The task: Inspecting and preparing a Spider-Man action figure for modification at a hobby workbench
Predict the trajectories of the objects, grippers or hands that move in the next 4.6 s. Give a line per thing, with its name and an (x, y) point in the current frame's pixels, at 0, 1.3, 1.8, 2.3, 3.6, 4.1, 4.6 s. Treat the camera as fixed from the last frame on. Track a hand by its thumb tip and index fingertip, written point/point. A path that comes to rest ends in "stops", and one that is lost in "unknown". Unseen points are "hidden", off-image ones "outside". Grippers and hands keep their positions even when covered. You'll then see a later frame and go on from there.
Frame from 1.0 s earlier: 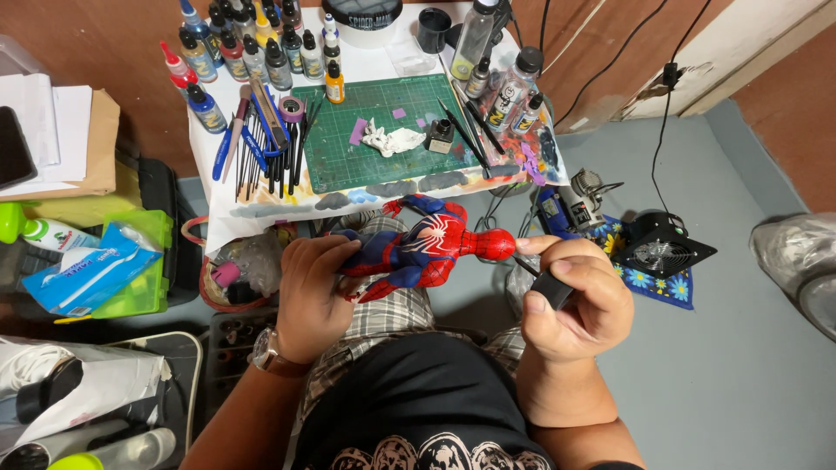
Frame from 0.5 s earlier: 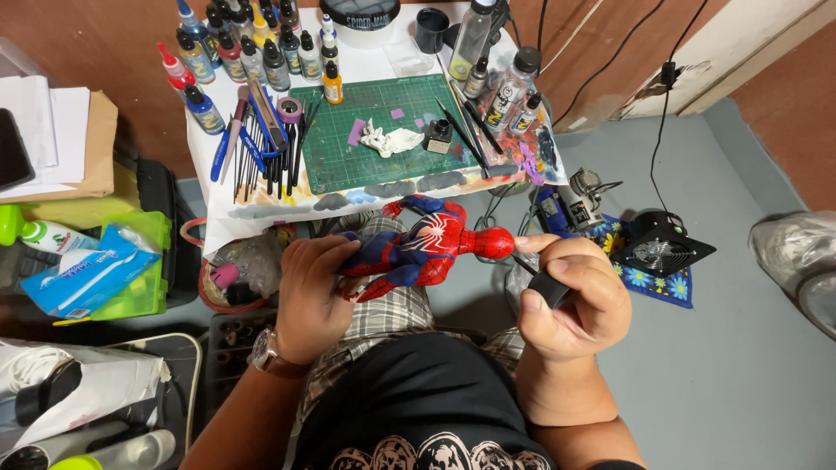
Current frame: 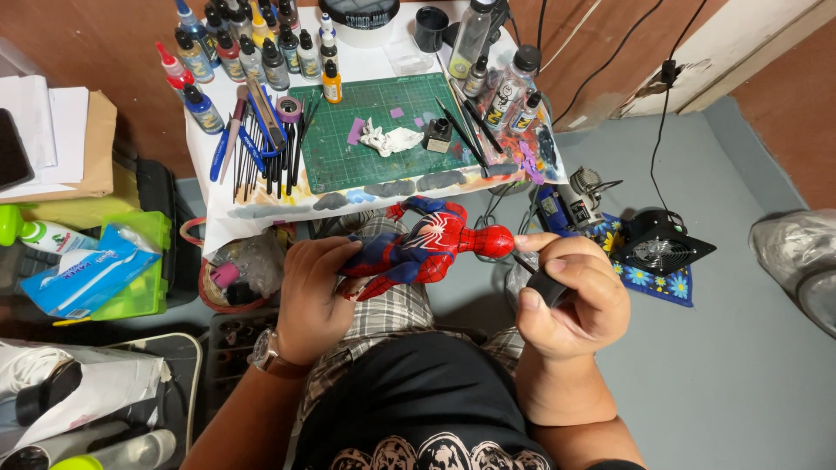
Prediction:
Spider-Man action figure: (421, 243) (362, 230) (375, 233) (373, 231) (418, 260) stops
black bottle cap with brush applicator: (546, 285) (459, 114) (457, 115) (463, 113) (565, 200) (616, 201) (592, 224)
left hand: (366, 273)/(357, 245) (339, 261)/(343, 230) (345, 263)/(345, 235) (344, 260)/(346, 234) (370, 287)/(377, 255) (370, 282)/(377, 257) (369, 279)/(373, 250)
right hand: (520, 290)/(551, 269) (449, 119)/(457, 106) (437, 121)/(448, 108) (447, 121)/(456, 107) (571, 227)/(575, 189) (627, 227)/(624, 185) (595, 241)/(605, 205)

